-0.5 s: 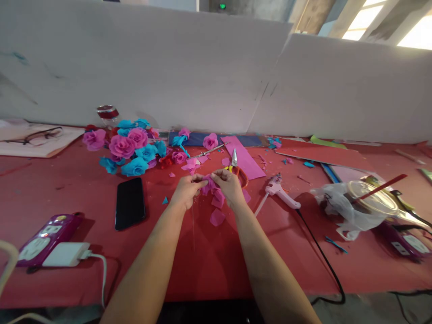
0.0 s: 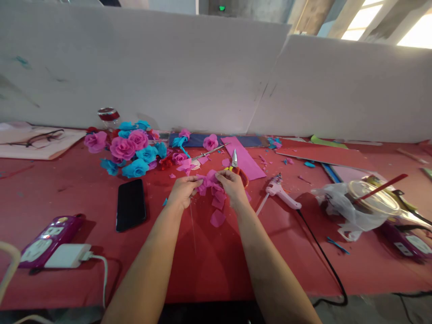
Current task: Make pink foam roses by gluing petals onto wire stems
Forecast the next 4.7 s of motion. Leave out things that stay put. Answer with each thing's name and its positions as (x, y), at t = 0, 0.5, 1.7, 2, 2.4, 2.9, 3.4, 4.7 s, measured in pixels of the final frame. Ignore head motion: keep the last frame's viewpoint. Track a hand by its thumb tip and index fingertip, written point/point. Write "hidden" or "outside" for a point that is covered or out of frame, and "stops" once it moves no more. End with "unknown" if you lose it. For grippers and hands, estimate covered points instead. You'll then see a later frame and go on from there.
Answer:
pink hot glue gun: (278, 190) (278, 190) (278, 190) (278, 190) (278, 190) (278, 190) (298, 203) (269, 226)
thin wire stem: (192, 221) (193, 217) (191, 219) (193, 217) (191, 214) (205, 235) (205, 241) hidden
pink foam petal: (211, 178) (212, 174) (206, 180) (207, 181) (211, 177) (225, 197) (235, 210) (235, 214)
left hand: (207, 181)/(203, 180) (209, 177)/(204, 167) (214, 183)/(212, 180) (214, 185)/(211, 181) (208, 178)/(206, 175) (236, 205)/(229, 200) (232, 209)/(233, 208) (233, 213)/(232, 210)
right hand: (214, 174)/(216, 177) (214, 171)/(217, 175) (210, 176)/(216, 171) (212, 174)/(217, 170) (206, 182)/(210, 173) (291, 204)/(287, 195) (290, 208)/(290, 201) (267, 232)/(275, 246)

